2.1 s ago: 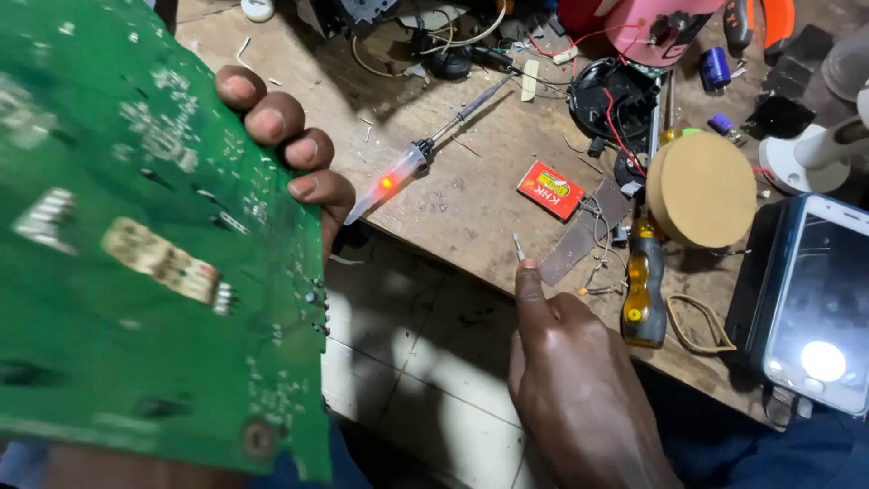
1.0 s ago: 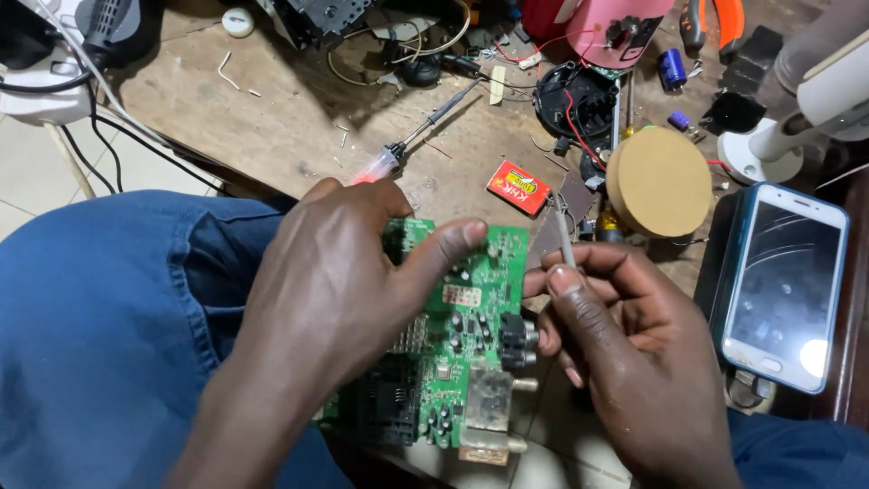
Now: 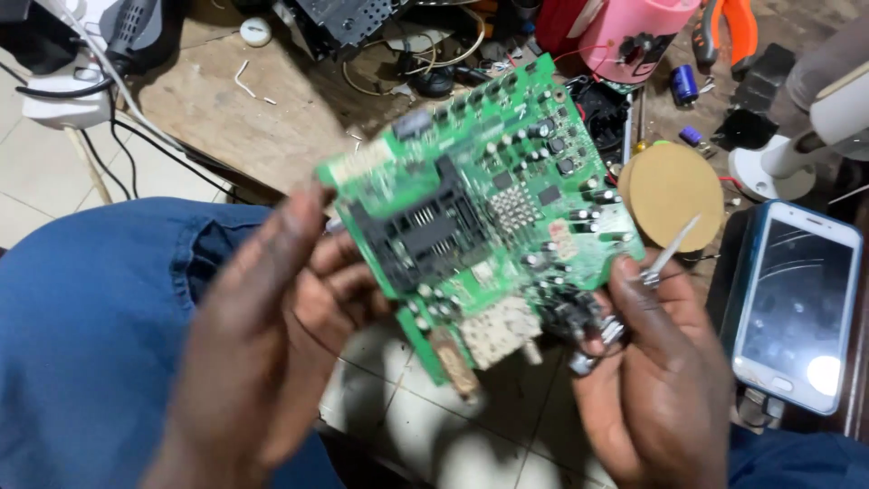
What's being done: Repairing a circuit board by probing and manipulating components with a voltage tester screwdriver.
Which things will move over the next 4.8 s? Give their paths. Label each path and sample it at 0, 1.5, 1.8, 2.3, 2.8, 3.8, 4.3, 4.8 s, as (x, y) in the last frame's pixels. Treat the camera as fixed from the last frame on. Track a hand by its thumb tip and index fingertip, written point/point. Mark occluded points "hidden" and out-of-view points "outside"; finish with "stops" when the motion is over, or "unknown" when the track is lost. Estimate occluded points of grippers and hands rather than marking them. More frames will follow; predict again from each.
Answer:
green circuit board: (486, 224) (391, 298) (405, 309) (406, 311) (404, 311) (403, 303) (396, 286) (427, 283)
clear-handled voltage tester screwdriver: (654, 272) (549, 347) (568, 354) (566, 350) (547, 332) (539, 319) (571, 348) (568, 344)
left hand: (313, 219)/(371, 199) (423, 276)/(426, 239) (449, 278)/(445, 242) (452, 295)/(442, 261) (445, 298)/(435, 270) (430, 309)/(420, 288) (409, 320)/(394, 298) (426, 345)/(416, 311)
right hand: (618, 263)/(629, 247) (623, 327)/(630, 298) (632, 308)/(639, 274) (628, 323)/(632, 288) (610, 331)/(611, 292) (567, 265)/(564, 219) (571, 362)/(562, 313) (571, 372)/(554, 327)

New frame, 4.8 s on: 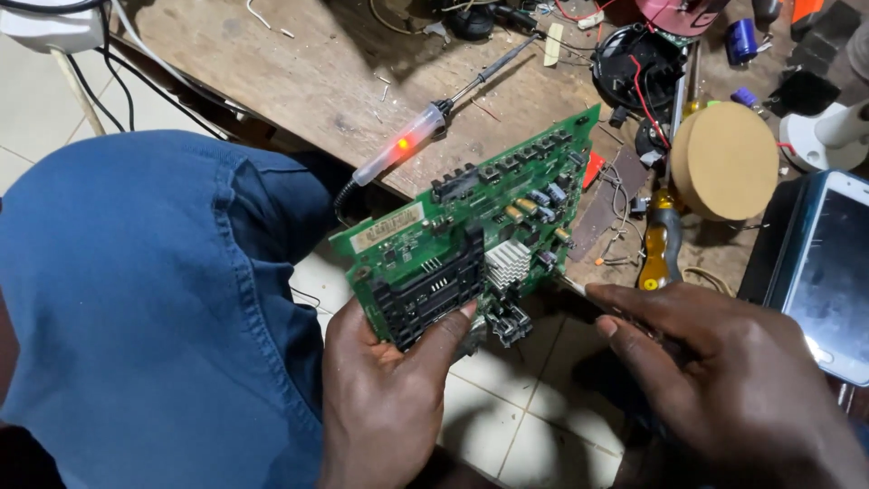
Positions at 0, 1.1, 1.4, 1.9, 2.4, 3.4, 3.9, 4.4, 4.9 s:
green circuit board: (472, 238) (503, 247) (496, 250) (453, 227) (444, 229) (427, 253) (429, 254) stops
clear-handled voltage tester screwdriver: (611, 308) (611, 273) (583, 272) (568, 285) (563, 295) (557, 291) (560, 303) (557, 292) (556, 284)
left hand: (471, 303)/(458, 267) (480, 308)/(477, 260) (473, 306)/(469, 260) (457, 284)/(440, 253) (447, 279)/(421, 257) (432, 282)/(406, 237) (431, 280)/(403, 242) (430, 286)/(403, 252) (432, 288)/(407, 248)
right hand: (614, 336)/(595, 290) (624, 284)/(590, 268) (614, 288)/(576, 296) (596, 359)/(572, 302) (570, 328)/(574, 299) (556, 327)/(564, 291) (559, 330)/(567, 291) (560, 331)/(565, 288) (582, 328)/(560, 289)

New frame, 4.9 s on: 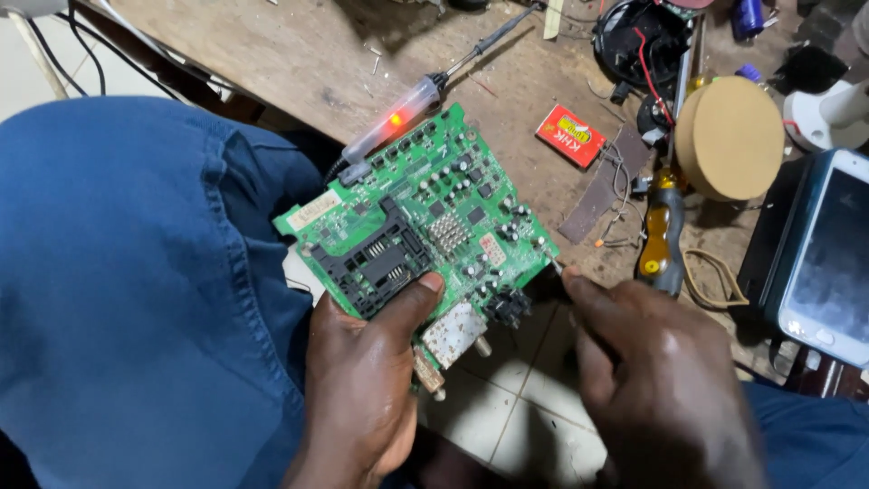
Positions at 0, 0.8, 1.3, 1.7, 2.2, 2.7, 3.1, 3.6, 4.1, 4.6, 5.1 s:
green circuit board: (425, 244) (429, 237) (425, 247) (421, 250) (422, 245) (423, 249) (423, 250) (454, 224) (476, 222) (498, 224) (445, 207)
clear-handled voltage tester screwdriver: (559, 269) (572, 297) (567, 306) (549, 306) (546, 297) (547, 302) (552, 261) (583, 286) (603, 288) (585, 256) (561, 264)
left hand: (430, 273)/(404, 232) (435, 270)/(406, 237) (432, 271)/(392, 234) (433, 276)/(397, 237) (436, 282)/(400, 240) (434, 283)/(394, 236) (439, 281)/(410, 244) (461, 288)/(445, 258) (469, 286)/(450, 244) (477, 286)/(458, 232) (453, 259)/(426, 222)
right hand: (585, 315)/(563, 275) (565, 315)/(566, 266) (560, 315)/(562, 266) (545, 314)/(555, 262) (538, 318)/(555, 269) (538, 324)/(561, 272) (566, 315)/(570, 259) (605, 324)/(590, 271) (618, 310)/(591, 263) (635, 264)/(596, 267) (564, 336)/(558, 279)

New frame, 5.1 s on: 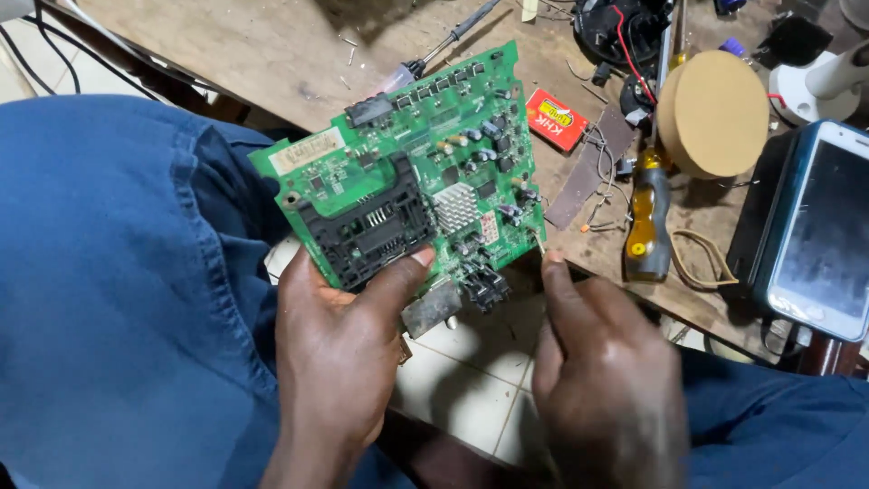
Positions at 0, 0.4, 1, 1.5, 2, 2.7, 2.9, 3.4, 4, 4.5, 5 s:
green circuit board: (418, 197) (411, 210) (413, 220) (414, 221) (406, 225) (403, 240) (403, 235) (403, 227) (406, 229) (424, 239) (426, 246)
clear-handled voltage tester screwdriver: (542, 250) (546, 287) (544, 324) (549, 320) (547, 296) (570, 307) (554, 304) (566, 284) (565, 279) (562, 308) (559, 307)
left hand: (428, 249)/(401, 214) (422, 257)/(396, 222) (424, 274)/(398, 244) (427, 272)/(398, 245) (416, 270)/(383, 233) (412, 273)/(375, 230) (409, 273)/(370, 230) (415, 273)/(372, 230) (415, 268)/(370, 226) (425, 272)/(397, 236) (422, 268)/(400, 236)
right hand: (548, 323)/(540, 265) (540, 306)/(548, 259) (560, 307)/(534, 272) (560, 301)/(534, 270) (543, 308)/(542, 276) (546, 309)/(542, 277) (547, 308)/(540, 278) (556, 307)/(547, 279) (560, 295)/(536, 288) (551, 312)/(532, 301) (553, 318)/(532, 305)

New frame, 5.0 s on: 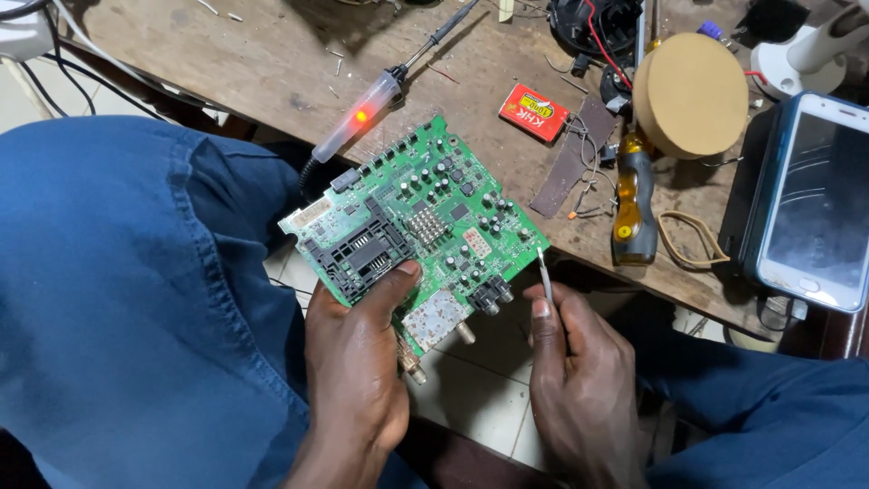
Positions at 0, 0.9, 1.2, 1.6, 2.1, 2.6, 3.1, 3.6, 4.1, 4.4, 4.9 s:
clear-handled voltage tester screwdriver: (550, 296) (551, 294) (551, 285) (557, 291) (555, 284) (553, 281) (549, 271) (531, 258) (593, 295) (561, 237) (572, 255)
left hand: (411, 263)/(390, 234) (406, 263)/(379, 232) (405, 267)/(376, 232) (404, 262)/(375, 232) (407, 264)/(380, 234) (407, 266)/(371, 235) (404, 266)/(368, 231) (406, 270)/(376, 237) (404, 263)/(371, 229) (404, 262)/(376, 228) (402, 261)/(370, 225)
right hand: (543, 307)/(525, 296) (548, 308)/(538, 289) (548, 299)/(537, 282) (555, 302)/(537, 286) (562, 297)/(538, 285) (556, 288)/(533, 290) (563, 303)/(568, 317) (533, 299)/(557, 322) (559, 283)/(552, 286) (528, 239)/(527, 223) (534, 252)/(527, 248)

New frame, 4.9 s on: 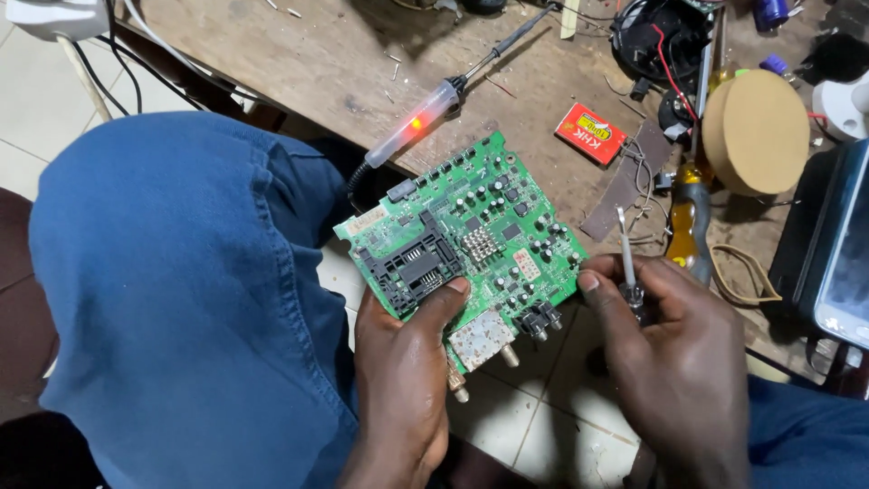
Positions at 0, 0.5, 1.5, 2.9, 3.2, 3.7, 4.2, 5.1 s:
green circuit board: (462, 258) (476, 262) (552, 277) (547, 274) (541, 271) hidden hidden (468, 267)
clear-handled voltage tester screwdriver: (631, 285) (658, 314) (766, 346) (757, 330) (747, 325) (663, 340) (638, 339) (618, 301)
right hand: (592, 279)/(582, 273) (581, 298)/(580, 288) (603, 313)/(608, 291) (594, 315)/(602, 281) (599, 316)/(607, 278) (636, 328)/(643, 284) (622, 348)/(626, 306) (637, 324)/(617, 290)

